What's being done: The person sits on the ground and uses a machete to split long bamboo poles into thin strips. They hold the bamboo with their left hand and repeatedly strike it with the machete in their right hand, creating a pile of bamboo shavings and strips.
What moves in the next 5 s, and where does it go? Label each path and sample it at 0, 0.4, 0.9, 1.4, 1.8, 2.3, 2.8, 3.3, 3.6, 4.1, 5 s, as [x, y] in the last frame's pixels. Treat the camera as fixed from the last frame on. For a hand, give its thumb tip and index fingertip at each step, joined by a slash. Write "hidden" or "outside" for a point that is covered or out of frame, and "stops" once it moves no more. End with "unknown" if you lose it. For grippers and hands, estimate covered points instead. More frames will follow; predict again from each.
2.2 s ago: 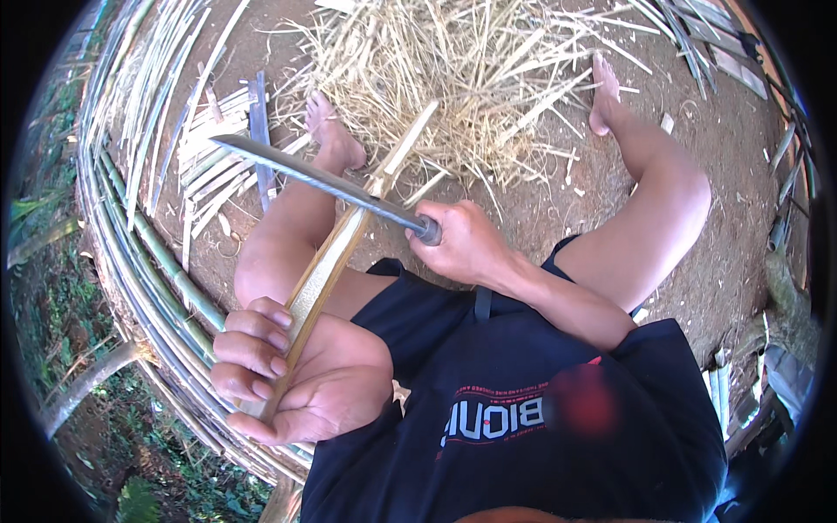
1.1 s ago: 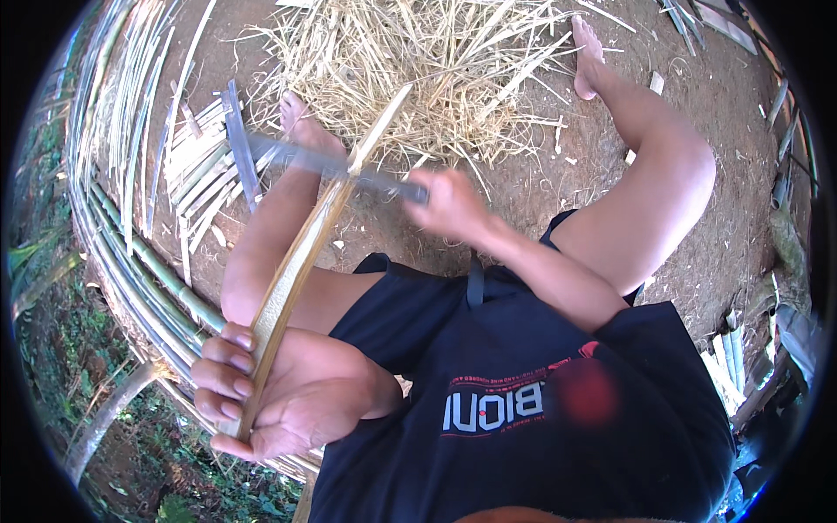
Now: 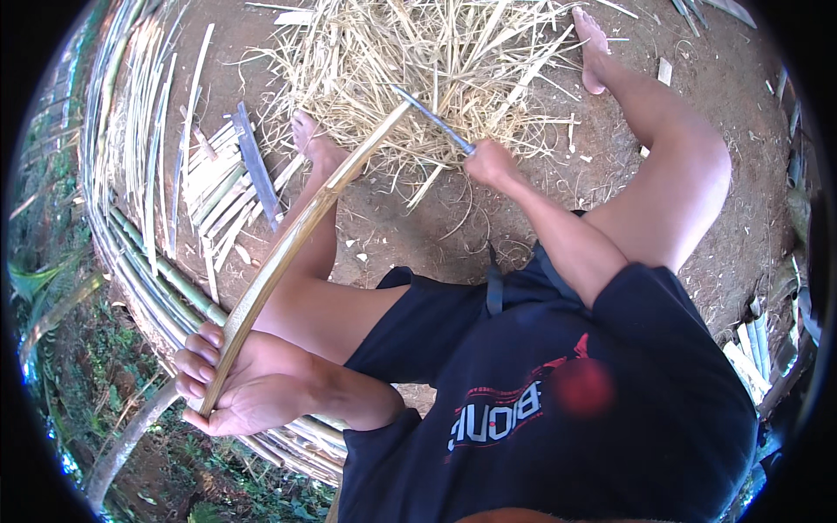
flat split bamboo strip: [301, 226] [301, 230] [304, 221] [301, 216] [297, 218] [282, 214] [282, 208] [291, 211] [292, 209] stops
machete with red handle: [451, 135] [391, 158] [367, 180] [421, 141] [419, 139] [404, 160] [446, 131] [415, 143] [429, 135] [419, 140] [395, 168]
left hand: [185, 415]/[205, 395] [190, 415]/[211, 396] [183, 413]/[202, 393] [176, 398]/[190, 380] [178, 396]/[192, 378] [153, 360]/[164, 358] [142, 357]/[165, 348] [137, 372]/[182, 369] unknown
right hand: [463, 167]/[463, 168] [427, 196]/[427, 198] [423, 199]/[425, 201] [444, 178]/[441, 175] [449, 179]/[446, 179] [451, 184]/[447, 182] [460, 171]/[460, 175] [445, 184]/[441, 180] [459, 174]/[456, 173] [454, 175]/[454, 173] [440, 189]/[435, 179]

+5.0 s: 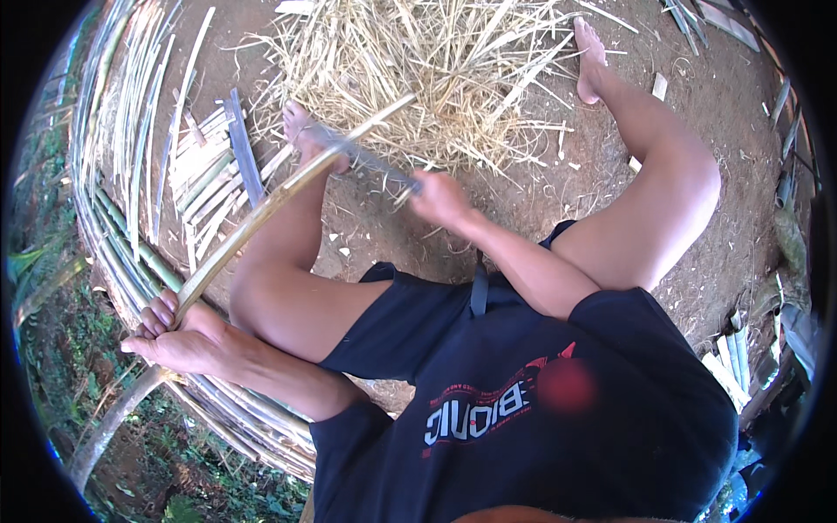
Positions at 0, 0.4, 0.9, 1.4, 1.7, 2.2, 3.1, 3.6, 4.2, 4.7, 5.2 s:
flat split bamboo strip: [279, 195] [273, 200] [275, 199] [277, 197] [273, 194] [274, 202] [281, 194] [270, 213] [272, 221] [272, 218] [273, 210]
machete with red handle: [382, 166] [428, 136] [415, 143] [371, 163] [437, 131] [409, 143] [429, 127] [392, 151] [381, 156] [356, 177] [388, 156]
left hand: [125, 355]/[150, 336] [126, 355]/[152, 340] [119, 345]/[150, 339] [113, 344]/[155, 350] [108, 335]/[150, 343] [115, 356]/[160, 353] [117, 346]/[160, 351] [119, 359]/[155, 365] [130, 373]/[167, 375] [122, 368]/[161, 375] [113, 358]/[152, 369]
right hand: [425, 189]/[421, 179] [448, 174]/[447, 171] [430, 180]/[431, 179] [428, 194]/[420, 185] [453, 168]/[455, 171] [435, 187]/[432, 184] [445, 166]/[446, 168] [421, 187]/[422, 189] [417, 198]/[414, 196] [412, 201]/[409, 193] [429, 185]/[426, 182]

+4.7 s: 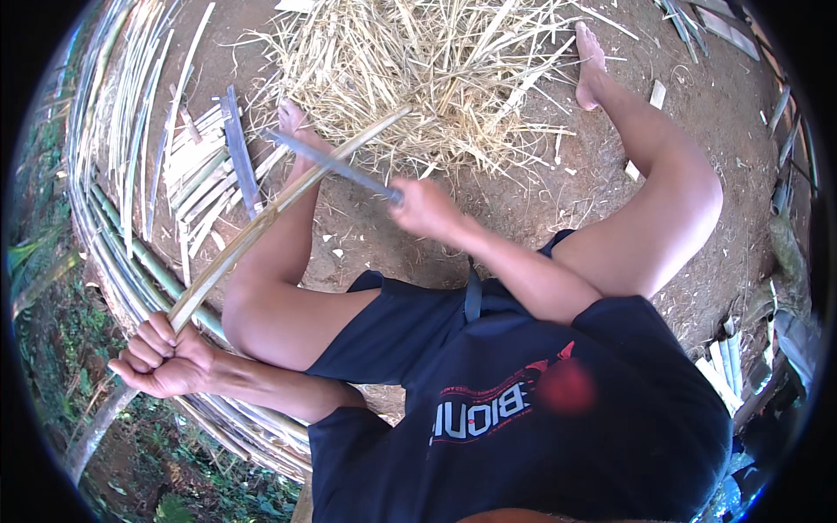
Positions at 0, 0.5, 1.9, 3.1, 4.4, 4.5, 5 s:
machete with red handle: [353, 175] [387, 155] [356, 172] [365, 178] [383, 155] [349, 179] [404, 138]
left hand: [112, 364]/[151, 372] [103, 354]/[142, 366] [106, 345]/[143, 364] [103, 357]/[146, 371] [97, 355]/[139, 375] [97, 353]/[139, 375] [97, 343]/[135, 368]
right hand: [409, 202]/[406, 193] [427, 186]/[424, 183] [407, 204]/[405, 200] [409, 219]/[400, 207] [415, 199]/[409, 187] [408, 205]/[402, 192] [430, 181]/[428, 170]

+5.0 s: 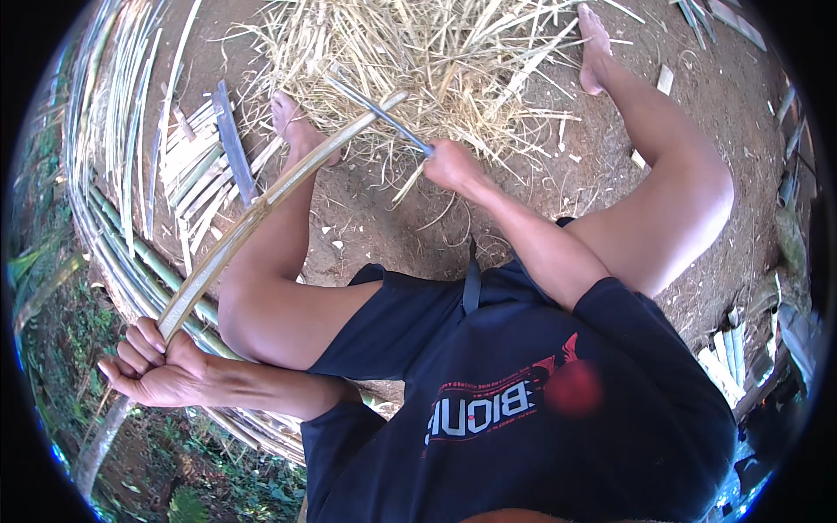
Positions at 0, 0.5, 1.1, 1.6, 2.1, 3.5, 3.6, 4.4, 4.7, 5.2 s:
flat split bamboo strip: [260, 207] [259, 208] [255, 218] [263, 210] [257, 206] [244, 193] [244, 194] [235, 164] [233, 155] [238, 142]
machete with red handle: [399, 128] [374, 146] [433, 130] [393, 155] [418, 134] [439, 122] [444, 121] [266, 197] [321, 164] [436, 121]
left hand: [103, 367]/[141, 386] [107, 357]/[142, 377] [122, 361]/[148, 367] [141, 367]/[150, 361] [136, 357]/[143, 355] [108, 368]/[117, 341] [109, 369]/[118, 342] [77, 299]/[71, 280] [80, 291]/[75, 279] [67, 270]/[58, 248]
right hand: [427, 172]/[426, 160] [426, 176]/[420, 169] [442, 166]/[445, 167] [424, 190]/[422, 188] [436, 175]/[435, 163] [454, 159]/[455, 163] [453, 160]/[454, 163] [345, 228]/[354, 218] [386, 207]/[391, 208] [451, 157]/[456, 160]

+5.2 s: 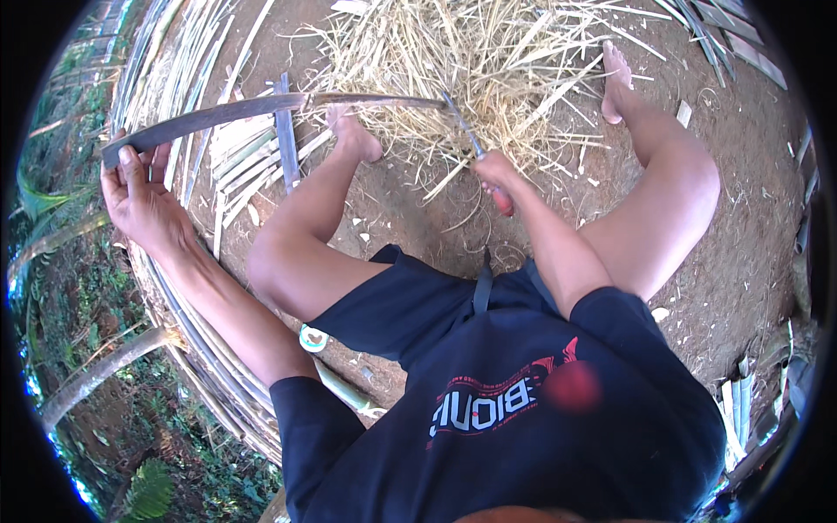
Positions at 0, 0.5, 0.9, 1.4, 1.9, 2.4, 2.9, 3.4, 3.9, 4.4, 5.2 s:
flat split bamboo strip: [305, 101] [286, 77] [306, 50] [328, 36] [527, 34] [509, 52] [491, 76] [408, 107] [309, 88] [289, 107] [333, 153]
machete with red handle: [471, 136] [475, 145] [474, 141] [478, 169] [478, 169] [478, 169] [478, 169] [478, 169] [464, 151] [463, 162] [377, 157]
left hand: [133, 147]/[130, 132] [135, 87]/[140, 76] [200, 20]/[201, 17] outside [329, 12]/outside [265, 194]/[278, 170] [266, 245]/[273, 195] [202, 255]/[202, 190] [58, 231]/[68, 166] [79, 179]/[101, 133] [139, 324]/[175, 310]
right hand: [480, 170]/[485, 174] [473, 171]/[479, 171] [478, 169]/[484, 170] [443, 112]/[465, 77] [452, 95]/[443, 87] [457, 90]/[446, 89] [451, 94]/[437, 93] [414, 98]/[388, 114] [472, 186]/[486, 168] [460, 192]/[470, 191] [428, 203]/[439, 197]

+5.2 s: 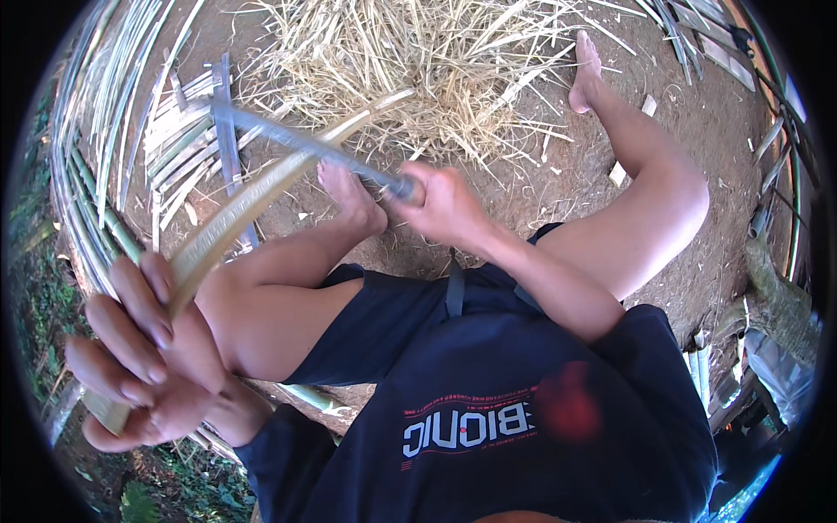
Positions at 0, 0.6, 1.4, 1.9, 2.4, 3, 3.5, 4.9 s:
flat split bamboo strip: [294, 165] [302, 144] [296, 140] [278, 161] [275, 156] [280, 136] [257, 151] [274, 150]
machete with red handle: [333, 154] [353, 150] [389, 126] [365, 144] [410, 127] [432, 129] [431, 136] [372, 141]
left hand: [109, 460]/[137, 421] [78, 412]/[106, 391] [69, 393]/[98, 366] [73, 393]/[98, 367] [60, 379]/[88, 354] [43, 341]/[65, 308] [51, 338]/[66, 302] [42, 312]/[95, 333]
right hand: [392, 204]/[404, 197] [413, 190]/[413, 190] [415, 176]/[415, 181] [417, 178]/[417, 184] [431, 163]/[431, 169] [443, 166]/[442, 168] [437, 167]/[436, 167] [415, 180]/[413, 180]

